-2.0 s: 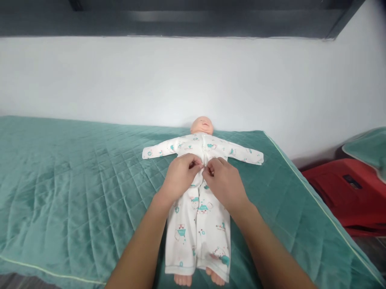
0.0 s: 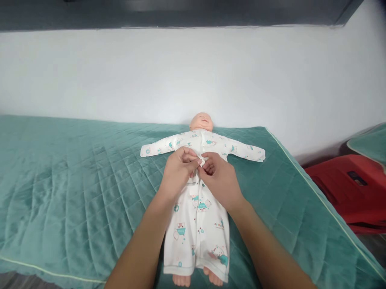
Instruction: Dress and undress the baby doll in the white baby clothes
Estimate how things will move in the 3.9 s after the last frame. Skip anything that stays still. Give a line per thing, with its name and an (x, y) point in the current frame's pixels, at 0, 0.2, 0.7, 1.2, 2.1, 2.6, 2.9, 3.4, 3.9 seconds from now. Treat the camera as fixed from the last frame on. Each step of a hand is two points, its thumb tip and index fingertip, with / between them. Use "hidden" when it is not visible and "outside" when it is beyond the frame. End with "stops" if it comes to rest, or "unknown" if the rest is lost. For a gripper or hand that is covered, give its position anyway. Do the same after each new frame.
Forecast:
white baby shirt with teal print: (201, 154) (201, 155) (201, 161) (202, 165) (200, 165) (199, 157) stops
white baby pants with teal print: (197, 228) (197, 228) (197, 228) (197, 228) (197, 228) (197, 228) (197, 228) (197, 228) (204, 236)
left hand: (202, 161)/(197, 159) (201, 163)/(195, 161) (197, 182)/(198, 178) (199, 197)/(202, 199) (163, 182)/(163, 178) unknown
right hand: (201, 168)/(200, 160) (202, 171)/(200, 159) (210, 194)/(206, 180) (215, 196)/(208, 196) (237, 198)/(236, 195) (224, 145)/(221, 143) (229, 154)/(228, 152) (237, 273)/(237, 247) outside

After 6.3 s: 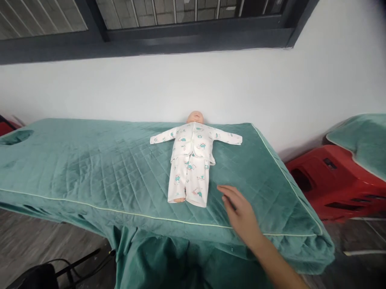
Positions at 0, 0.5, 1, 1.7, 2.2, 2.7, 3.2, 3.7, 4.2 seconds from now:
crumpled cream baby clothes: hidden (205, 222) (241, 158) (224, 174) (257, 173) (264, 172) stops
right hand: (226, 198)/(218, 191) (223, 233)/(215, 201) (256, 149)/(258, 140) (224, 170)/(223, 154) (254, 171)/(256, 159) (209, 141)/(210, 132) (195, 124)/(194, 124) stops

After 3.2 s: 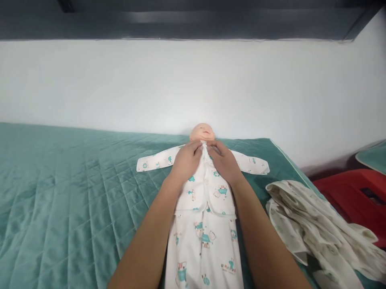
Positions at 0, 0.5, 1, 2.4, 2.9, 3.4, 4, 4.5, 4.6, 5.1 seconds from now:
white baby shirt with teal print: (204, 178) (204, 180) (206, 180) (205, 181) (204, 180) (205, 178) (203, 179) (204, 179) (205, 179) (202, 163)
left hand: (201, 148)/(207, 145) (202, 149)/(207, 143) (204, 151)/(210, 147) (210, 162)/(210, 161) (205, 186)/(208, 181) (210, 186)/(210, 183) (206, 186)/(207, 184) (210, 186)/(204, 186) (208, 185)/(201, 185) (169, 157)/(167, 152)
right hand: (210, 148)/(206, 146) (210, 149)/(204, 148) (210, 149)/(205, 144) (213, 157)/(214, 161) (209, 161)/(208, 161) (209, 178)/(209, 185) (212, 178)/(212, 186) (211, 183)/(211, 187) (217, 179)/(215, 184) (233, 168)/(232, 160)

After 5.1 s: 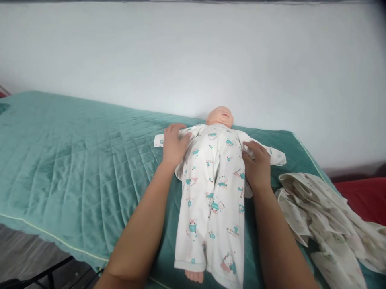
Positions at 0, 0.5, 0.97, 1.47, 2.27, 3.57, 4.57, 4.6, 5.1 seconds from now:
baby doll: (215, 163) (215, 163) (215, 163) (215, 163) (217, 166) (219, 170) (218, 156) (218, 156) (205, 155)
white baby shirt with teal print: (215, 144) (188, 148) (185, 151) (184, 150) (183, 156) (186, 161) (250, 173) (250, 173) (244, 167)
left hand: (186, 133)/(184, 129) (182, 136)/(183, 130) (181, 136)/(179, 133) (183, 134)/(181, 132) (181, 134)/(185, 130) (179, 144)/(184, 130) (255, 149)/(250, 145) (255, 149)/(250, 145) (250, 146)/(247, 146)
right hand: (247, 153)/(247, 145) (244, 153)/(243, 143) (240, 140)/(241, 142) (239, 134)/(235, 129) (189, 142)/(187, 138) (214, 130)/(210, 126) (255, 148)/(255, 138) (255, 148)/(256, 138) (258, 149)/(260, 141)

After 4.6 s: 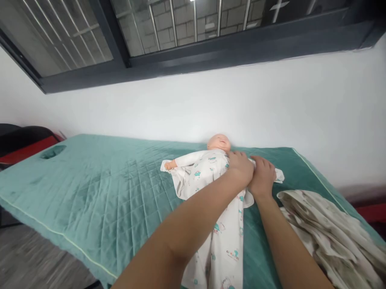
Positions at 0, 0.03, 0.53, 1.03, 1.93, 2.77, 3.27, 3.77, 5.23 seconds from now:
baby doll: (216, 177) (216, 176) (205, 177) (202, 177) (195, 178) (203, 183) (209, 172) stops
white baby shirt with teal print: (249, 192) (249, 192) (245, 186) (245, 180) (239, 182) (244, 181) (247, 181) stops
white baby pants with teal print: (220, 225) (220, 225) (220, 225) (220, 225) (220, 225) (220, 225) (220, 225) (201, 212) (201, 222)
left hand: (246, 168)/(244, 165) (247, 168)/(245, 165) (244, 166)/(243, 166) (234, 164)/(234, 158) (223, 155)/(226, 154) (199, 159)/(199, 155) (180, 162)/(183, 165) (189, 158)/(191, 156) (204, 171)/(209, 170)
right hand: (249, 167)/(249, 158) (249, 167)/(249, 158) (255, 168)/(257, 160) (259, 169)/(258, 162) (261, 169)/(261, 163) unknown

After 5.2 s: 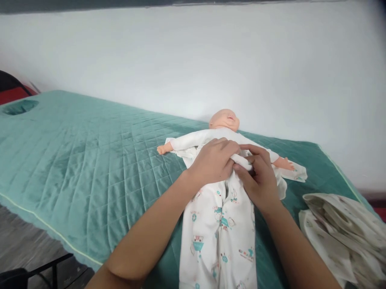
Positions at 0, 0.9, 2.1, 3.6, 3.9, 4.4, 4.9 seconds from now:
white baby pants with teal print: (220, 221) (221, 233) (221, 232) (225, 234) (224, 241) (225, 260) (223, 275)
left hand: (229, 158)/(236, 158) (194, 168)/(188, 173) (201, 180)/(199, 182) (198, 205)/(197, 210) (201, 204)/(206, 194) (200, 258)/(200, 249) outside/(208, 248)
right hand: (235, 167)/(238, 164) (239, 170)/(236, 166) (253, 192)/(253, 186) (253, 195)/(250, 188) (252, 226)/(246, 225) (256, 242)/(249, 231) outside/(236, 280)

